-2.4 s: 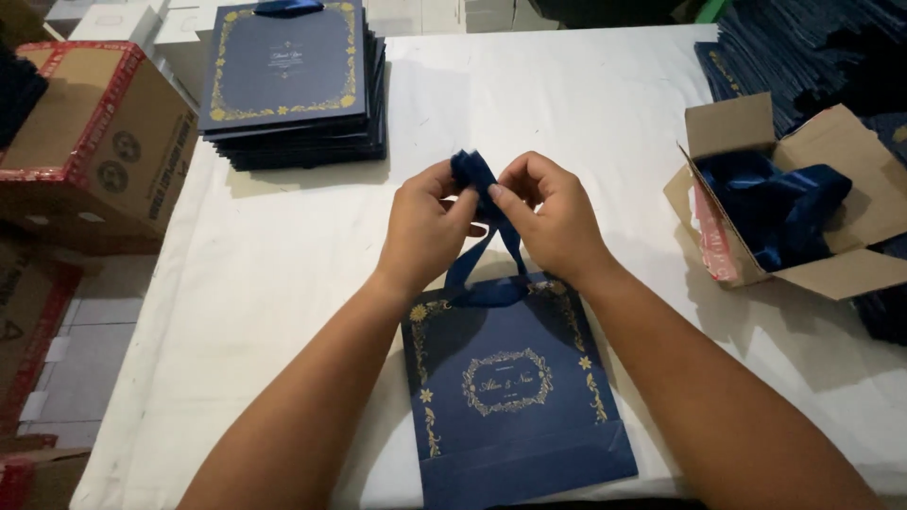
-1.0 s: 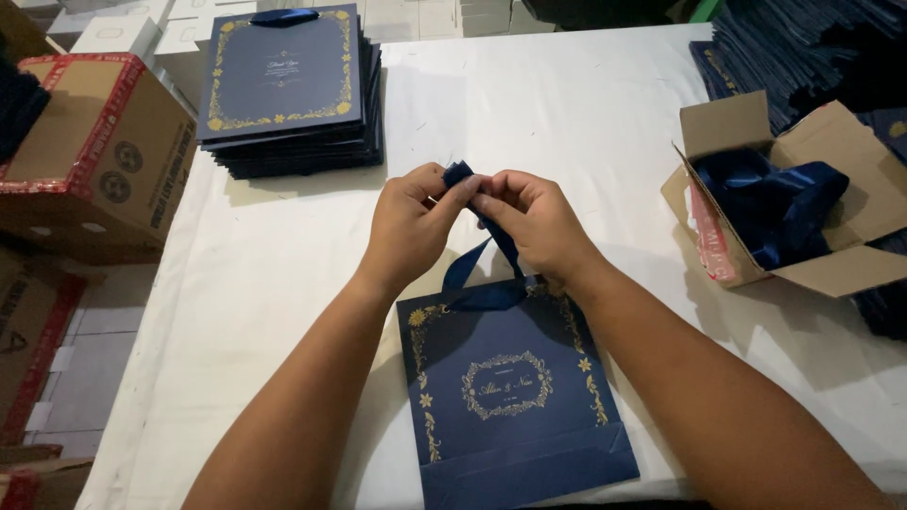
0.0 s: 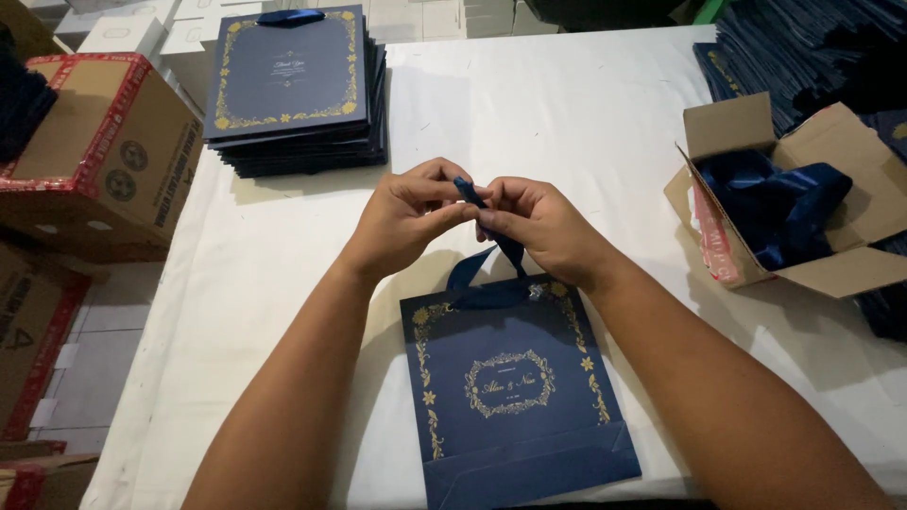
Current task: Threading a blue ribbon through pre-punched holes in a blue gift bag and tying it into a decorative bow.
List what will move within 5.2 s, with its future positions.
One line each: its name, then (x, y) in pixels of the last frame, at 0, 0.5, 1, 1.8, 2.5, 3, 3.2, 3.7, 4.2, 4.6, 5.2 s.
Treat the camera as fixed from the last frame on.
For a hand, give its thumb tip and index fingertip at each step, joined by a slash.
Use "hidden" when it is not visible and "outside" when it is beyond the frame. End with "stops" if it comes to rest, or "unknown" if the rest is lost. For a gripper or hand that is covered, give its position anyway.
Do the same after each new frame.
navy gift bag with gold floral border: (514, 391) (514, 391) (479, 365) (473, 351) (472, 323) (469, 333) (485, 329) (505, 337) (492, 335) (467, 347) (463, 335)
blue satin ribbon: (499, 241) (489, 236) (475, 222) (461, 212) (468, 220) (468, 220) (481, 214) (489, 235) (466, 234) (457, 237) (458, 218)
left hand: (483, 213)/(488, 198) (466, 191)/(477, 191) (436, 159)/(448, 155) (448, 156)/(457, 155) (446, 206)/(435, 130) (444, 209)/(442, 131) (458, 204)/(457, 140) (464, 224)/(462, 128) (450, 230)/(452, 128) (455, 226)/(405, 100) (452, 210)/(427, 108)
right hand: (475, 211)/(481, 219) (474, 227)/(476, 228) (473, 221)/(479, 202) (484, 211)/(464, 229) (467, 206)/(460, 203) (465, 205)/(445, 195) (476, 199)/(465, 193) (460, 199)/(473, 215) (452, 211)/(488, 252) (459, 242)/(456, 242) (473, 220)/(474, 222)

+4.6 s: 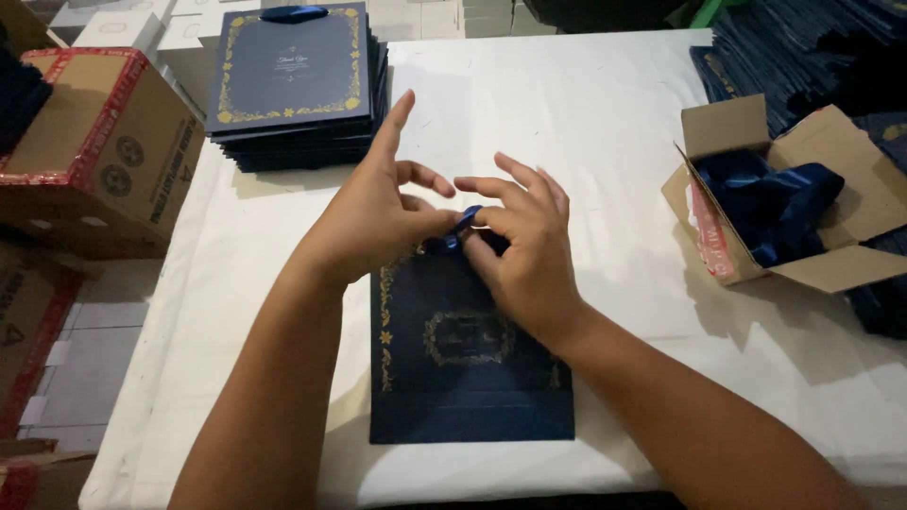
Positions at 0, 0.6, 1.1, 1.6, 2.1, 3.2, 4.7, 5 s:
blue satin ribbon: (462, 229) (462, 211) (471, 204) (478, 200) (479, 201) (485, 210) (486, 201) (488, 195)
left hand: (460, 218)/(412, 93) (457, 203)/(433, 102) (464, 200)/(467, 103) (469, 194)/(468, 102) (468, 194)/(468, 105) (488, 187)/(489, 179) (477, 177)/(481, 178) (479, 178)/(482, 179)
right hand: (463, 234)/(461, 234) (476, 214)/(477, 216) (484, 207)/(477, 215) (486, 202)/(486, 208) (488, 198)/(481, 211) (496, 196)/(495, 192) (496, 189)/(482, 199) (500, 193)/(483, 204)

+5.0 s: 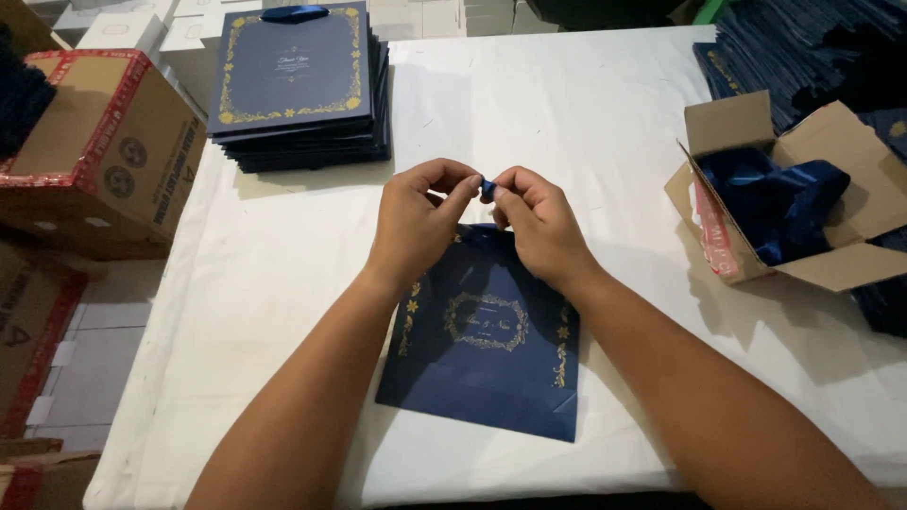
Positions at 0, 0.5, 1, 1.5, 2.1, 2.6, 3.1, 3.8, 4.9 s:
blue satin ribbon: (488, 195) (487, 196) (485, 190) (490, 190) (501, 210) (498, 211) (496, 207) (498, 198) (506, 208)
left hand: (478, 179)/(482, 179) (477, 179)/(479, 180) (478, 178)/(477, 176) (477, 178)/(480, 173) (482, 204)/(492, 167) (491, 204)/(503, 202) (490, 204)/(502, 200) (489, 202)/(502, 203) (496, 212)/(507, 207)
right hand: (499, 193)/(483, 205) (491, 207)/(488, 202) (495, 190)/(487, 192) (500, 192)/(488, 193) (495, 182)/(496, 177) (500, 198)/(501, 188) (509, 194)/(513, 186) (529, 164)/(522, 174) (517, 202)/(519, 199)

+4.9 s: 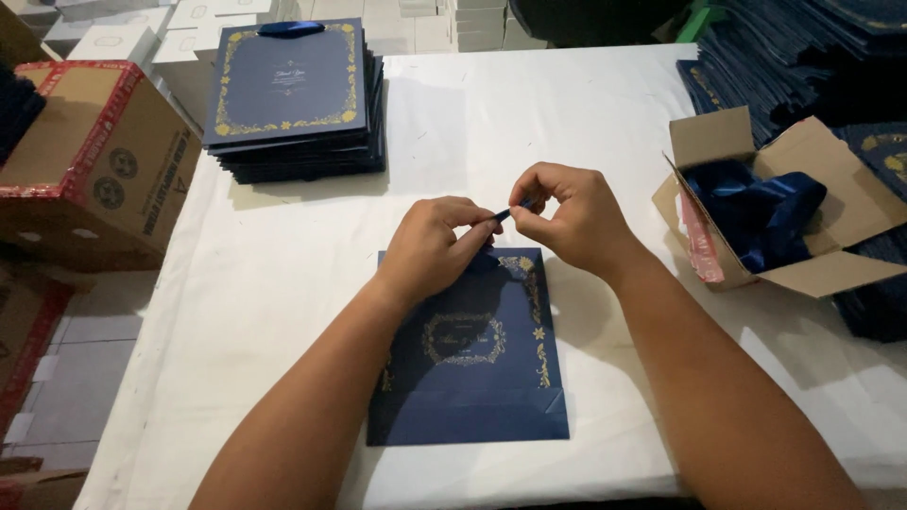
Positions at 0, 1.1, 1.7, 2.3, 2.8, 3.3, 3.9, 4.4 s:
navy gift bag with gold floral border: (465, 343) (538, 325) (587, 370) (608, 382) (610, 360) (541, 216) (537, 332) (537, 339)
blue satin ribbon: (500, 217) (598, 174) (612, 388) (586, 432) (600, 400) (500, 159) hidden hidden
left hand: (491, 220)/(500, 216) (508, 246)/(500, 222) (564, 465)/(536, 434) (587, 489)/(549, 461) (536, 407)/(527, 413) (438, 206)/(402, 180) (459, 268)/(446, 190) (577, 378)/(586, 290)
right hand: (510, 210)/(513, 208) (644, 116)/(668, 83) (606, 368)/(618, 350) (645, 437)/(609, 353) (697, 387)/(670, 355) (659, 345)/(658, 290) (538, 481)/(522, 347) (763, 174)/(761, 171)

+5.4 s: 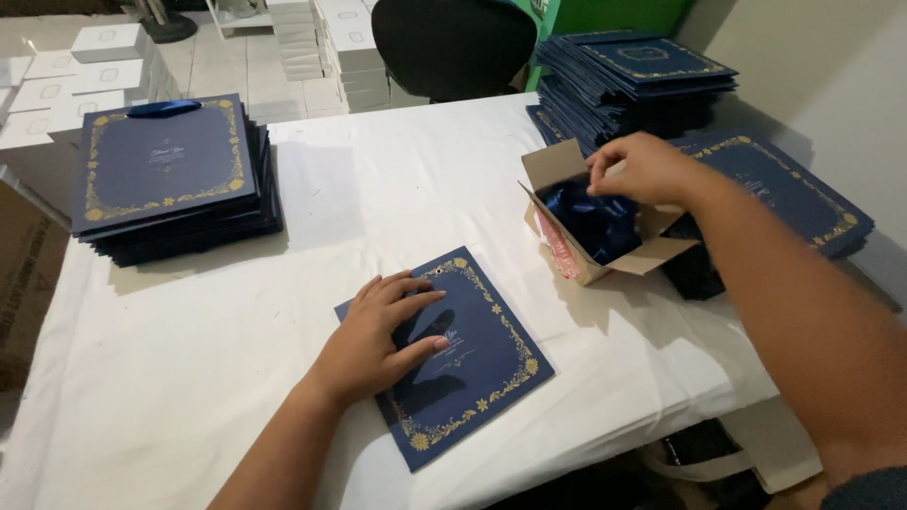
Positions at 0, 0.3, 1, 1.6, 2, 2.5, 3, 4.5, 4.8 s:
blue satin ribbon: (601, 205) (624, 159) (432, 346) (543, 312) (610, 368) (612, 330) (592, 312) (564, 292) (564, 291)
left hand: (450, 343)/(446, 295) (445, 341)/(445, 296) (432, 371)/(417, 291) (410, 315)/(376, 339) (440, 333)/(412, 351) (454, 343)/(459, 299) (404, 295)/(385, 254) (407, 292)/(409, 278) (405, 291)/(409, 276)
right hand: (586, 192)/(595, 188) (625, 121)/(629, 120) (435, 360)/(397, 331) (652, 300)/(659, 304) (625, 329)/(643, 303) (488, 364)/(481, 360) (416, 297)/(409, 254) (421, 281)/(415, 286) (424, 285)/(420, 290)

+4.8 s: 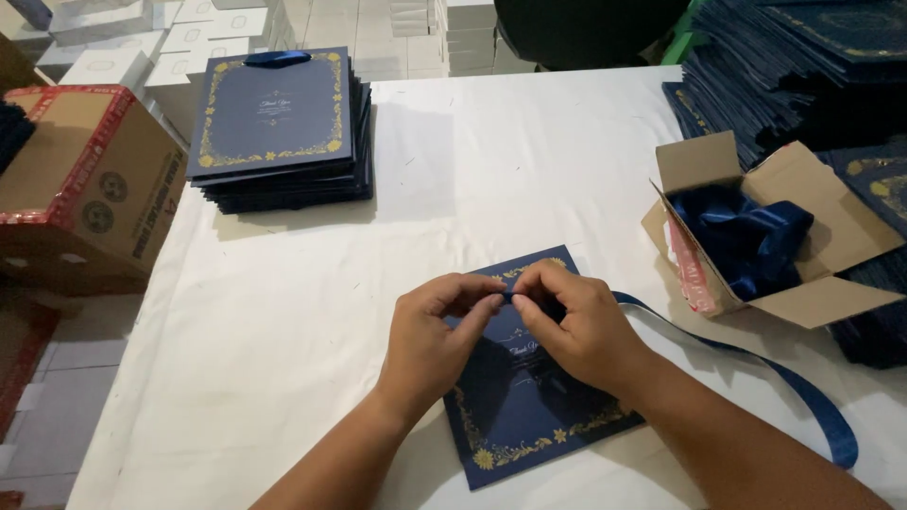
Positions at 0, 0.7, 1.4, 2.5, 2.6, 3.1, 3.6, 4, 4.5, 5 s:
navy gift bag with gold floral border: (533, 364) (533, 364) (533, 364) (533, 364) (533, 364) (533, 364) (533, 364) (533, 364) (525, 364) (522, 391)
blue satin ribbon: (701, 341) (702, 338) (702, 340) (703, 337) (704, 337) (706, 339) (705, 335) (717, 319) (745, 351) (752, 355)
left hand: (498, 299)/(504, 283) (502, 306)/(508, 293) (489, 311)/(499, 303) (506, 305)/(511, 301) (505, 307)/(510, 314) (493, 308)/(504, 307) (493, 306)/(505, 314) (498, 311)/(508, 334) (516, 281)/(503, 262) (505, 306)/(512, 298)
right hand: (519, 295)/(513, 299) (514, 303)/(513, 309) (516, 305)/(507, 305) (516, 305)/(511, 302) (515, 307)/(509, 305) (516, 307)/(504, 309) (513, 307)/(507, 302) (509, 309)/(509, 313) (544, 266)/(548, 269) (528, 286)/(533, 292)

